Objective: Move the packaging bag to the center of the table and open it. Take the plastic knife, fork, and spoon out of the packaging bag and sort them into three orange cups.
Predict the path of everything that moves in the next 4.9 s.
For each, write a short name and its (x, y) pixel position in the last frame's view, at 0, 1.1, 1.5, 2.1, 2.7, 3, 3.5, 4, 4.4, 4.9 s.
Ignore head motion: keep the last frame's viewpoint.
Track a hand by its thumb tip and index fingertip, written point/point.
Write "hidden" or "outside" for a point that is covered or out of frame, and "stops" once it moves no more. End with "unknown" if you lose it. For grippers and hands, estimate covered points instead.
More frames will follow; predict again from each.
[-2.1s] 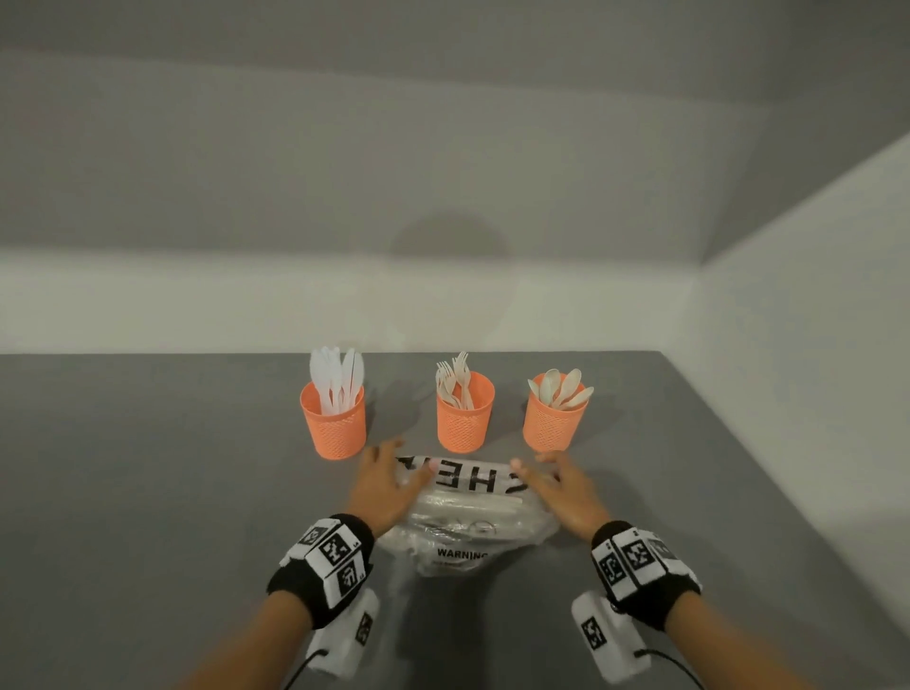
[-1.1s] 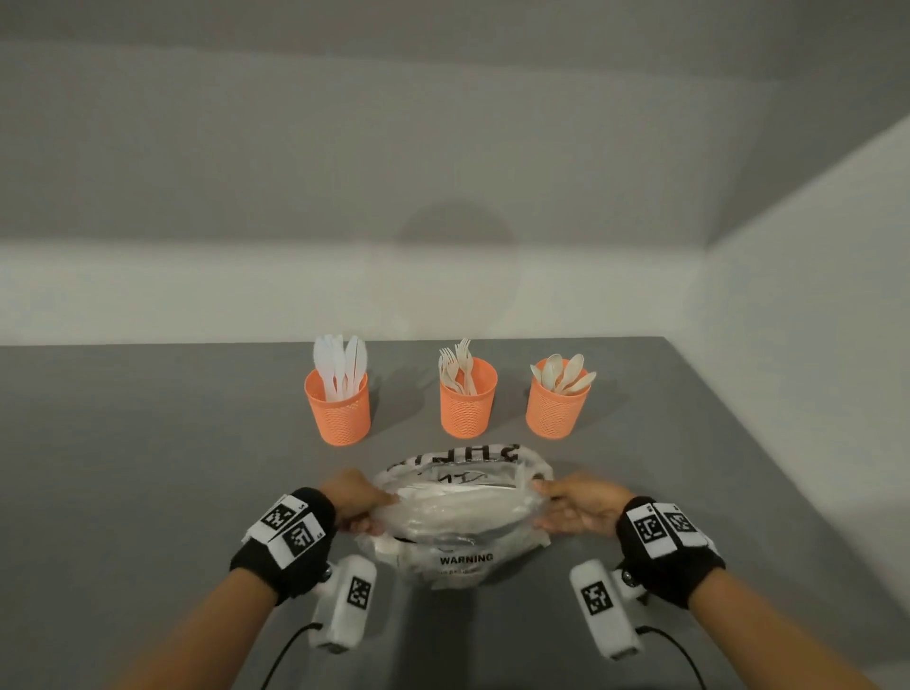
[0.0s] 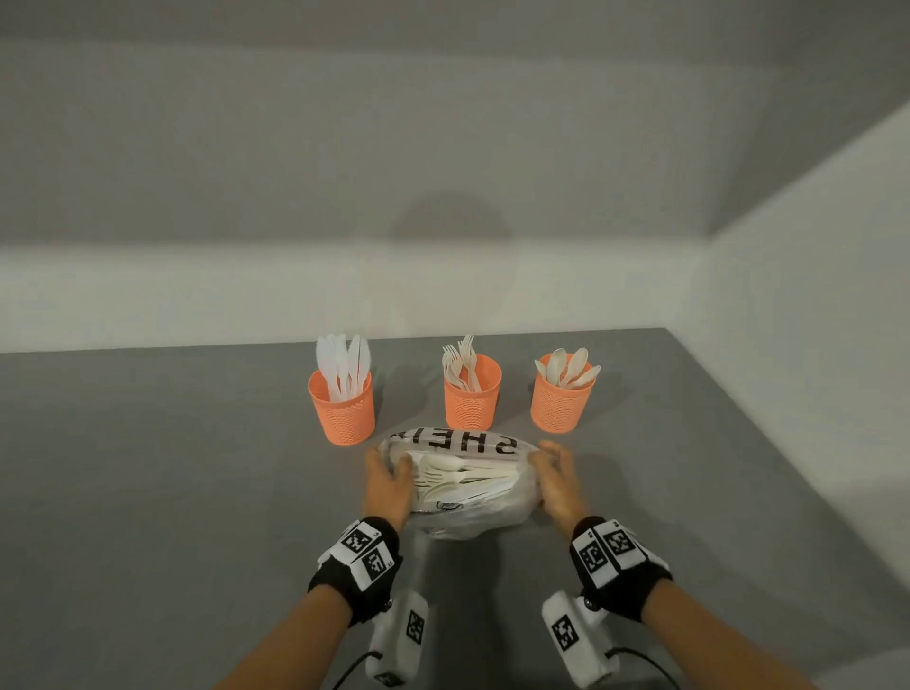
clear plastic packaging bag with black lettering: (466, 481) (467, 493) (528, 497) (662, 499) (640, 492) (636, 494) (638, 496) (646, 508) (644, 508) (691, 484)
bunch of white plastic cutlery: hidden hidden hidden (674, 470) (655, 461) (645, 466) (650, 469) (671, 459) (714, 440) (584, 375)
left hand: (407, 451)/(394, 447) (401, 500)/(407, 463) (451, 474)/(478, 460) (629, 439)/(648, 421) (610, 434)/(629, 418) (602, 436)/(621, 420) (612, 442)/(624, 418) (622, 442)/(633, 416) (643, 438)/(648, 414) (534, 387)/(581, 419)
right hand: (521, 448)/(522, 449) (530, 504)/(511, 458) (589, 527)/(598, 459) (701, 506)/(716, 483) (662, 494)/(677, 460) (652, 496)/(662, 477) (655, 494)/(669, 489) (667, 500)/(678, 469) (692, 457)/(690, 441) (552, 380)/(559, 372)

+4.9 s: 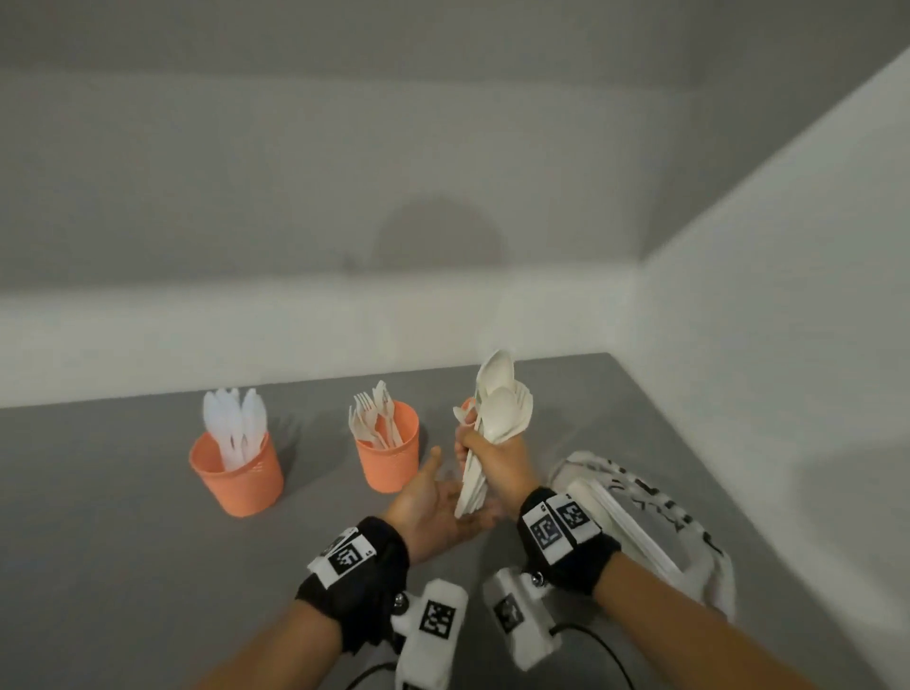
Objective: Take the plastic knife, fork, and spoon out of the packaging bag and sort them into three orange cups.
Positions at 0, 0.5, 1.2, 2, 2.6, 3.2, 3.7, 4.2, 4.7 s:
bunch of white plastic cutlery: (491, 430) (345, 452) (329, 456) (322, 435) (325, 427) (305, 418) (350, 450) (378, 446) (384, 417)
white plastic knife: hidden hidden hidden (279, 417) (204, 411) hidden hidden hidden hidden
left hand: (440, 444)/(493, 478) (345, 445)/(356, 462) (320, 402)/(330, 416) (251, 374)/(246, 376) (192, 386)/(195, 369) (311, 386)/(308, 390) (353, 395)/(366, 409) (347, 407)/(360, 417) (399, 406)/(391, 411)
right hand: (456, 436)/(462, 428) (319, 480)/(315, 483) (302, 466)/(303, 477) (293, 426)/(285, 454) (298, 431)/(304, 440) (293, 443)/(301, 422) (318, 441)/(318, 434) (352, 430)/(344, 447) (377, 437)/(391, 422)

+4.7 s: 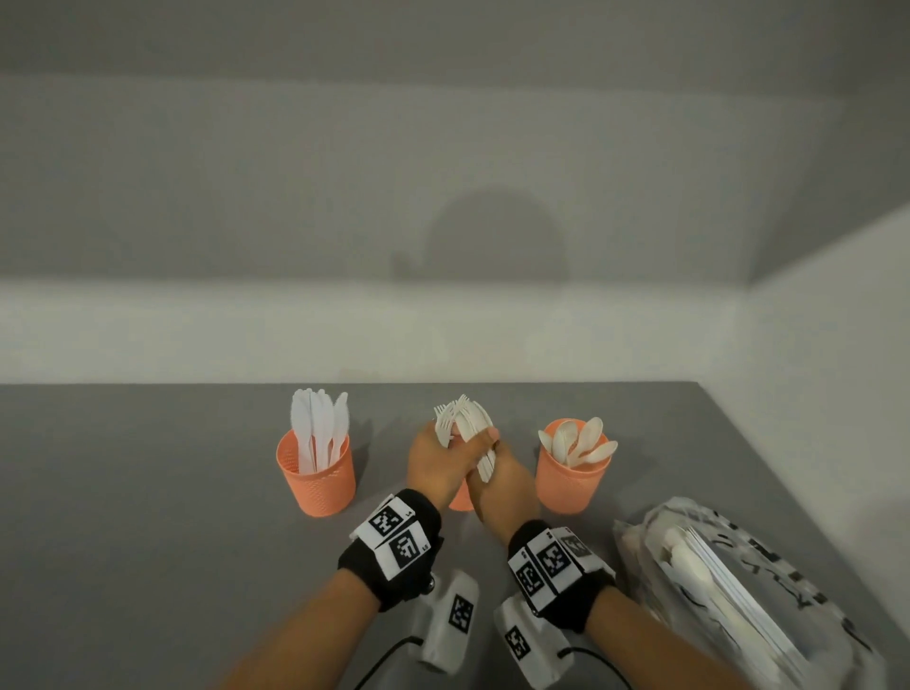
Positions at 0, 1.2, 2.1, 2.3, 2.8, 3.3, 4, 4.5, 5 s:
bunch of white plastic cutlery: (473, 438) (508, 458) (518, 456) (527, 459) (533, 467) (487, 480) (516, 469) (526, 463) (532, 455)
bunch of white plastic forks: hidden (439, 462) (446, 456) (458, 452) (471, 447) (445, 477) (457, 461) (463, 456) (478, 453)
left hand: (493, 429)/(485, 435) (467, 421)/(469, 435) (433, 400)/(454, 430) (484, 418)/(480, 431) (483, 410)/(497, 436) (503, 437)/(489, 453) (495, 419)/(486, 447) (495, 423)/(499, 438) (509, 416)/(503, 447)
right hand: (464, 458)/(476, 442) (486, 442)/(485, 454) (507, 448)/(500, 451) (518, 445)/(507, 449) (526, 452)/(512, 447) (457, 484)/(467, 506) (487, 449)/(486, 472) (504, 453)/(499, 479) (508, 437)/(495, 447)

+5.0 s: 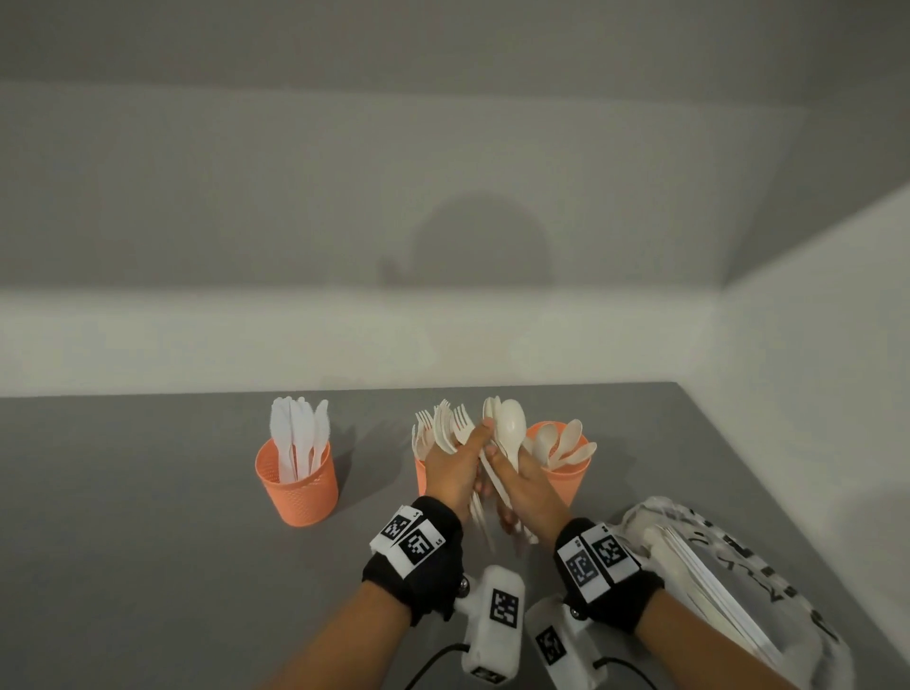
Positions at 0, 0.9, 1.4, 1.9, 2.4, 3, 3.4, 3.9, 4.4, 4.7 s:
clear plastic packaging bag with black lettering: (732, 592) (732, 592) (732, 592) (732, 592) (732, 592) (692, 605) (684, 590) (687, 603) (689, 611) (684, 614)
bunch of white plastic cutlery: (512, 458) (591, 390) (541, 441) stops
bunch of white plastic forks: (459, 458) (447, 401) (427, 433) stops
bunch of white plastic cutlery: hidden hidden hidden hidden hidden (667, 560) (660, 562) (662, 572) (677, 566) (701, 542)
left hand: (488, 421)/(482, 452) (468, 363)/(469, 394) (478, 412)/(486, 408) (490, 414)/(474, 399) (538, 463)/(546, 451) (638, 569)/(645, 530) (638, 572)/(647, 531) (630, 574)/(642, 537) (631, 565)/(637, 531) (640, 569)/(645, 530)
right hand: (487, 441)/(474, 452) (562, 380)/(569, 401) (542, 413)/(542, 407) (539, 408)/(557, 389) (646, 475)/(642, 488) (679, 625)/(696, 565) (683, 610)/(688, 562) (668, 604)/(676, 578) (674, 607)/(684, 575) (696, 585)/(697, 555)

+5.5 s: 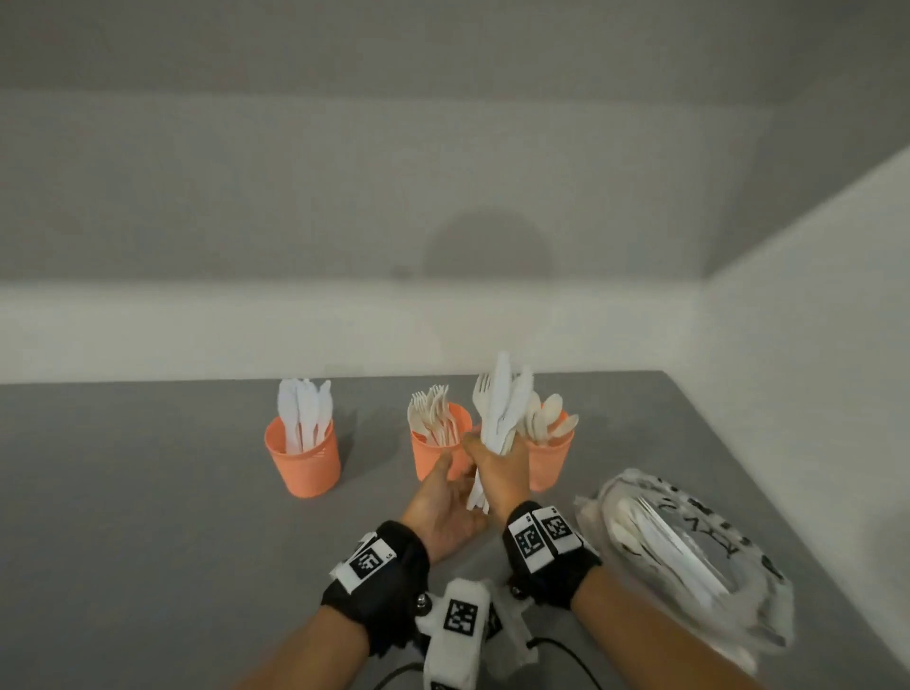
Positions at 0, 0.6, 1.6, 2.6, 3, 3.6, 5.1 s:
bunch of white plastic cutlery: (496, 424) (367, 428) (381, 442) (411, 451) (411, 449) (405, 441) (387, 423)
bunch of white plastic knives: hidden hidden (354, 423) (353, 439) (354, 428) (340, 439) (279, 404)
left hand: (452, 445)/(501, 467) (398, 434)/(393, 430) (369, 412)/(361, 424) (384, 412)/(384, 424) (356, 415)/(373, 426) (374, 408)/(373, 422) (307, 385)/(295, 391)
right hand: (461, 439)/(468, 427) (352, 471)/(359, 448) (364, 432)/(356, 451) (395, 435)/(375, 449) (390, 437)/(371, 455) (380, 434)/(369, 440) (369, 420)/(374, 439)

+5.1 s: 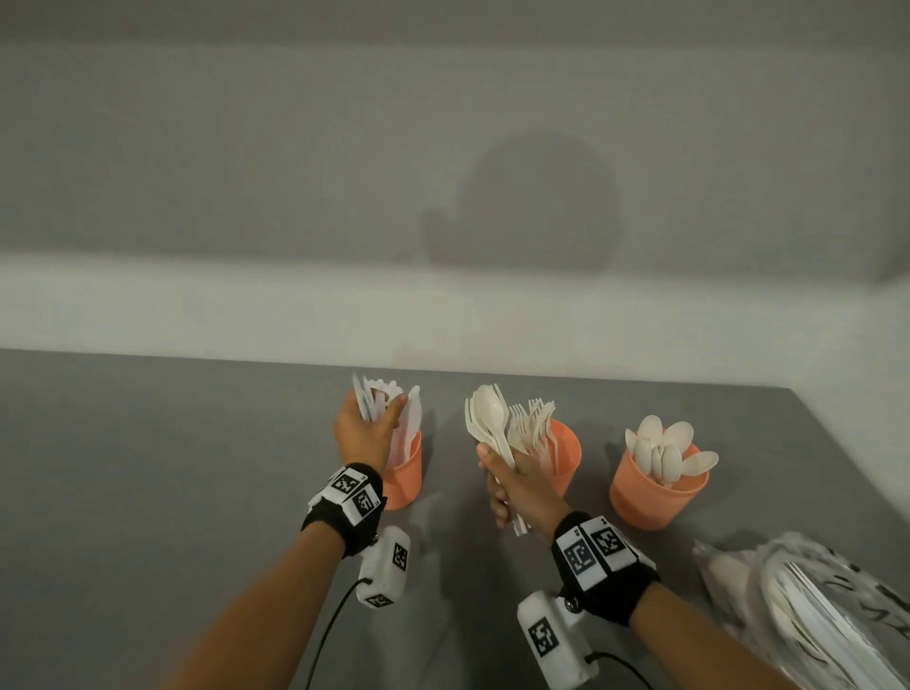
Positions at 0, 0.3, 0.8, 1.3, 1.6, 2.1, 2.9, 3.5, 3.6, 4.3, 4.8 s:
bunch of white plastic cutlery: (498, 450) (487, 454) (491, 457) (533, 446) (559, 465) (603, 476) (683, 455) (712, 447) (683, 450) (656, 439) (656, 439)
bunch of white plastic knives: (373, 413) (389, 411) (394, 422) stops
bunch of white plastic forks: hidden hidden hidden hidden hidden (556, 477) (565, 464) (556, 415) (559, 426) (559, 438) (558, 447)
left hand: (403, 394)/(390, 399) (401, 400)/(397, 400) (503, 415)/(496, 415) (542, 418)/(538, 429) (541, 433)/(555, 452) (577, 428)/(581, 447) (550, 405)/(557, 417) (540, 402)/(552, 392) (542, 410)/(548, 399) (578, 438)/(545, 404) (736, 493)/(744, 488)
right hand: (477, 444)/(481, 467) (469, 444)/(477, 476) (476, 447)/(482, 483) (544, 453)/(533, 475) (574, 465)/(555, 486) (611, 462)/(593, 486) (678, 458)/(676, 443) (699, 449)/(704, 442) (691, 458)/(699, 440) (652, 445)/(658, 416) (810, 554)/(830, 593)

